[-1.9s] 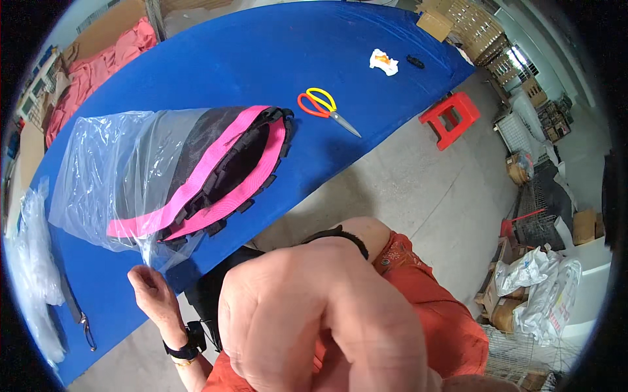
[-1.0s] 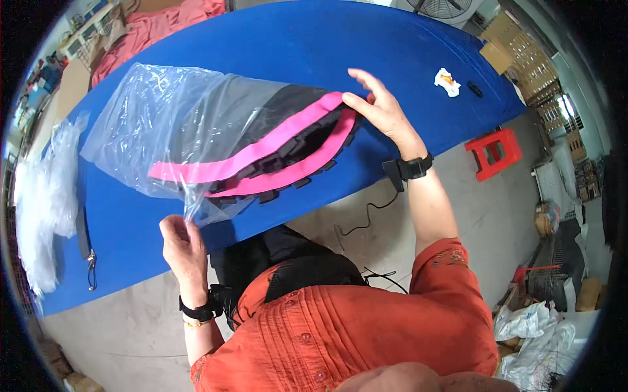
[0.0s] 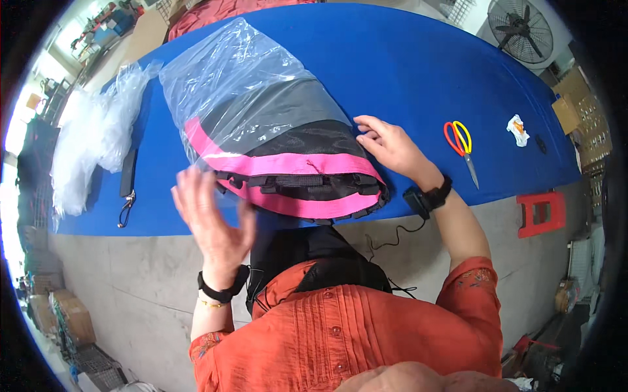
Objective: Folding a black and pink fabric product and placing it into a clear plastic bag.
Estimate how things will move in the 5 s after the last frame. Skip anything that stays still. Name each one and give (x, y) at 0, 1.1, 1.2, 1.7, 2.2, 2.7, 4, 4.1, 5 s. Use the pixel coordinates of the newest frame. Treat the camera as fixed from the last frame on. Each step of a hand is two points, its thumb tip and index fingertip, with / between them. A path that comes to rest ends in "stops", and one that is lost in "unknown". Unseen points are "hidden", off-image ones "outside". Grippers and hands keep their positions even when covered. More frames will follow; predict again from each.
black fabric product with pink trim: (285, 150) (281, 153) (282, 150) (284, 133) (287, 109) (293, 95) (296, 83) (286, 89) (289, 94)
clear plastic bag: (245, 103) (255, 114) (256, 114) (257, 109) (268, 100) (280, 99) (293, 95) (283, 100) (279, 103)
left hand: (237, 200)/(209, 170) (315, 221)/(291, 185) (315, 218)/(291, 184) (312, 191)/(295, 160) (314, 163)/(294, 135) (319, 146)/(301, 118) (308, 147)/(310, 127) (309, 151)/(314, 136) (307, 145)/(305, 122)
right hand: (361, 137)/(358, 124) (362, 147)/(362, 148) (367, 153)/(367, 154) (382, 167)/(386, 168) (380, 178)/(380, 179) (380, 184)/(383, 186) (336, 149)/(328, 125) (340, 141)/(336, 122) (361, 141)/(338, 118)

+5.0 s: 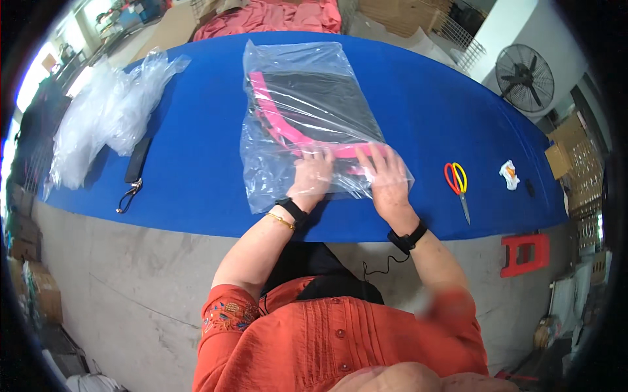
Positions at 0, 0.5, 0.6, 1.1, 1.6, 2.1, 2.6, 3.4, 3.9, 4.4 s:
black fabric product with pink trim: (314, 118) (314, 116) (313, 115) (310, 111) (307, 107) (293, 103) (290, 105) (295, 106) (296, 101) (291, 97)
clear plastic bag: (314, 124) (313, 123) (312, 123) (310, 121) (303, 118) (289, 121) (287, 129) (292, 136) (296, 127) (294, 127)
left hand: (320, 168)/(322, 147) (336, 214)/(335, 196) (318, 220)/(319, 194) (281, 196)/(280, 172) (281, 202)/(280, 198) (279, 235)/(275, 230) (210, 217)/(210, 214) (337, 200)/(345, 182) (337, 158)/(342, 132) (331, 154)/(334, 126)
right hand: (374, 171)/(358, 148) (376, 171)/(355, 142) (374, 170)/(353, 141) (367, 165)/(348, 139) (357, 157)/(338, 135) (345, 155)/(327, 131) (342, 169)/(330, 149) (387, 169)/(399, 157) (368, 199)/(373, 199) (351, 223)/(355, 221)

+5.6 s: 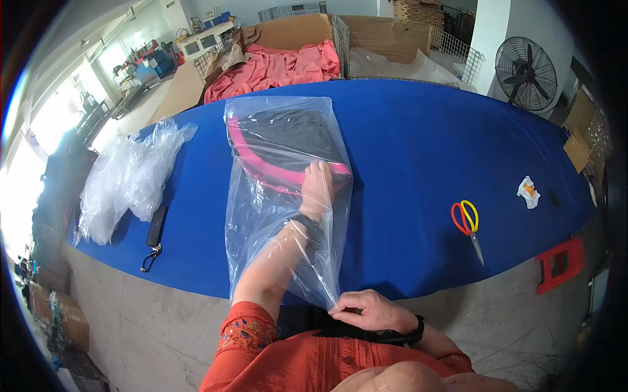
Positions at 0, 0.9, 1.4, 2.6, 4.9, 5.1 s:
black fabric product with pink trim: (287, 149) (290, 147) (296, 143) (314, 131) (294, 159) (294, 159)
clear plastic bag: (287, 194) (285, 204) (291, 198) (304, 193) (288, 238) (296, 242)
left hand: (330, 180)/(325, 169) (299, 161)/(278, 170) (298, 162)/(285, 176) (313, 155)/(302, 164) (191, 299)/(187, 288) (194, 301)/(195, 286)
right hand: (336, 317)/(334, 313) (341, 315)/(344, 310) (340, 316)/(340, 311) (366, 320)/(369, 317) (355, 272)/(354, 275) (382, 264)/(380, 255)

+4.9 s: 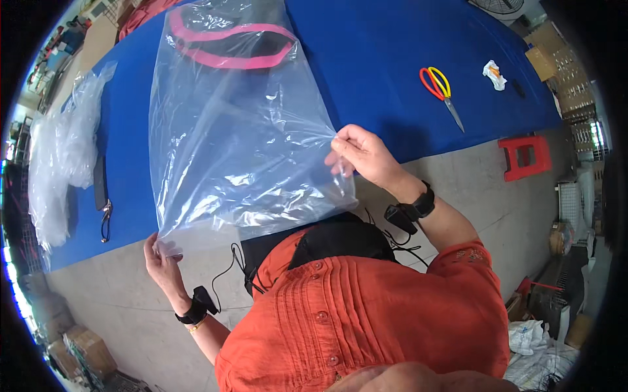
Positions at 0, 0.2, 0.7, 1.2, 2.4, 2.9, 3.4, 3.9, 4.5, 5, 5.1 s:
black fabric product with pink trim: (235, 27) (235, 27) (239, 39) (285, 86) (288, 124) (286, 133) (284, 134) (287, 136) (286, 130) (287, 124) (286, 120)
clear plastic bag: (245, 122) (257, 120) (252, 152) (291, 179) (286, 128) (287, 139) (286, 141) (289, 141) (288, 135) (286, 131) (285, 128)
left hand: (161, 242)/(153, 231) (162, 241)/(157, 223) (150, 299)/(128, 283) (35, 272)/(30, 244) (199, 78)/(199, 81) (195, 98)/(191, 101) (200, 99)/(195, 100) (196, 100)/(189, 100) (197, 101)/(188, 101) (195, 102)/(190, 101) (191, 98)/(187, 99)
right hand: (335, 143)/(333, 148) (365, 127)/(359, 119) (415, 139)/(410, 131) (496, 110)/(487, 106) (345, 79)/(349, 81) (341, 56)/(346, 56) (340, 56)/(342, 56) (356, 40)/(359, 39) (348, 71)/(349, 70) (335, 65)/(338, 65) (332, 61)/(337, 61)

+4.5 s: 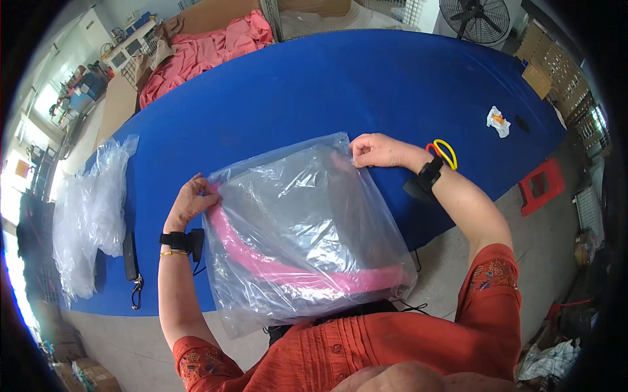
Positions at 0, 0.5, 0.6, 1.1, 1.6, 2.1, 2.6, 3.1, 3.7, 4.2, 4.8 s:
black fabric product with pink trim: (302, 223) (302, 218) (301, 214) (282, 110) (326, 193) (344, 195) (342, 196) (338, 199) stops
clear plastic bag: (304, 232) (302, 228) (301, 225) (279, 112) (324, 197) (336, 197) (337, 197) (332, 200) stops
left hand: (217, 198)/(209, 198) (215, 199)/(211, 198) (211, 196)/(207, 196) (144, 123)/(143, 125) (259, 285)/(263, 278) (263, 280)/(249, 267) (256, 257)/(252, 266) (246, 144)/(251, 167) (224, 157)/(222, 158) (264, 277)/(243, 251) (278, 280)/(261, 260)
right hand: (355, 163)/(356, 161) (342, 157)/(344, 156) (339, 153)/(344, 152) (391, 52)/(394, 40) (431, 215)/(425, 213) (430, 215)/(425, 208) (424, 210)/(420, 201) (422, 208)/(417, 204) (421, 210)/(416, 207) (430, 221)/(425, 206) (435, 208)/(439, 197)

